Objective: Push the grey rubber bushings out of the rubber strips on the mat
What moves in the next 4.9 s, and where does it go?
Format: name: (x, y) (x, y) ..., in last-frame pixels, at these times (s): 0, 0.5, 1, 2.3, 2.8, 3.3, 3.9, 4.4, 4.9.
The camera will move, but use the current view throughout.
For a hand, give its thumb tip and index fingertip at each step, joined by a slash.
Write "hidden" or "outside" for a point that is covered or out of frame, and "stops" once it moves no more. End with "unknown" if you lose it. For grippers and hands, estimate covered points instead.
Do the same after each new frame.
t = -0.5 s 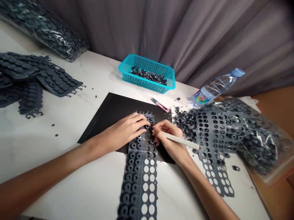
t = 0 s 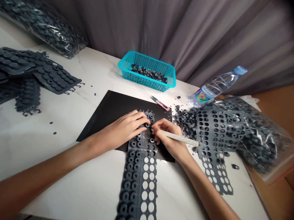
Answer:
white craft knife: (177, 137) (176, 140) (183, 137) (207, 131) (184, 140) stops
left hand: (145, 128)/(150, 127) (149, 125)/(150, 128) (147, 114)/(146, 115) (149, 127)/(153, 117) (152, 125)/(154, 120) (150, 131)/(153, 124) (149, 131)/(153, 124) (150, 131)/(153, 124) (150, 128)/(153, 124)
right hand: (153, 128)/(155, 130) (153, 129)/(154, 132) (158, 124)/(158, 126) (198, 120)/(195, 121) (161, 127)/(163, 128) (160, 131)/(161, 130) stops

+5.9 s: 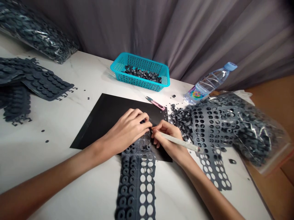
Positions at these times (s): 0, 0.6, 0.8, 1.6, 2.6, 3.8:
white craft knife: (177, 141) (183, 136) (181, 138) (180, 139) (178, 138) (176, 135)
grey rubber bushing strip: (138, 170) (138, 171) (138, 171) (138, 171) (138, 163) (139, 168)
left hand: (148, 129)/(150, 127) (148, 123)/(151, 123) (149, 125)/(153, 127) (151, 125)/(160, 129) (152, 113)/(154, 111) (148, 128)/(152, 123)
right hand: (153, 132)/(156, 134) (159, 121)/(161, 125) (157, 123)/(159, 127) (156, 125)/(157, 128) (156, 123)/(157, 127) (154, 125)/(154, 127)

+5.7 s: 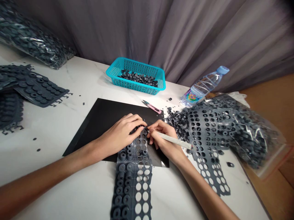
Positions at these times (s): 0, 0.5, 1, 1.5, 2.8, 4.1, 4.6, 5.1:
white craft knife: (171, 139) (169, 142) (179, 152) (161, 148) (177, 142) (170, 138) (169, 139) (172, 139)
left hand: (143, 127)/(147, 127) (143, 121)/(146, 121) (144, 125)/(148, 123) (144, 128)/(147, 125) (142, 125)/(142, 120) (141, 129)/(143, 126) (141, 124)/(143, 127) (141, 125)/(146, 125)
right hand: (150, 130)/(151, 131) (149, 133)/(152, 135) (162, 122)/(151, 128) (148, 131)/(149, 130) (169, 120)/(161, 124) (148, 127)/(148, 129) (148, 126)/(148, 130) (150, 128)/(150, 128)

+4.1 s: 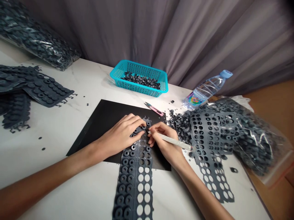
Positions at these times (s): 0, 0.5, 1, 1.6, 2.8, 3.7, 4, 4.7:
white craft knife: (172, 141) (172, 142) (174, 142) (172, 144) (172, 141) (170, 143) (176, 141) (175, 135)

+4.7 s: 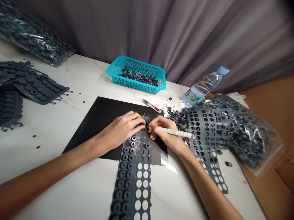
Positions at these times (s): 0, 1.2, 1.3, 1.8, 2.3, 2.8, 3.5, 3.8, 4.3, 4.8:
white craft knife: (172, 131) (174, 132) (174, 132) (174, 132) (177, 142) (173, 134) (169, 134) (169, 134) (169, 137) (165, 135)
left hand: (143, 127)/(145, 127) (143, 119)/(145, 125) (143, 120)/(146, 126) (146, 126)/(150, 126) (186, 110)/(190, 110) (142, 118)/(145, 117) (142, 121)/(145, 120) (144, 123)/(146, 122) (148, 119)/(148, 116) (142, 111)/(142, 114)

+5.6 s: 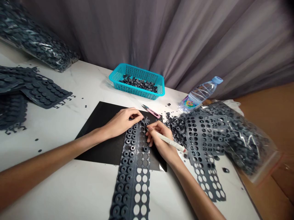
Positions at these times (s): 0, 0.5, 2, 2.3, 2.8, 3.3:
white craft knife: (168, 141) (176, 144) (142, 138) (133, 127) (125, 108) (144, 113)
grey rubber bushing strip: (134, 173) (133, 179) (113, 136) (109, 141) (116, 141) (120, 128)
left hand: (144, 118)/(144, 121) (137, 125)/(133, 122) (94, 188)/(86, 194) (104, 133)/(102, 126) (119, 130)/(113, 129) (124, 119)/(123, 106)
right hand: (149, 126)/(149, 130) (161, 122)/(156, 128) (140, 131)/(148, 129) (141, 128)/(137, 117) (132, 113)/(126, 106) (148, 116)/(147, 109)

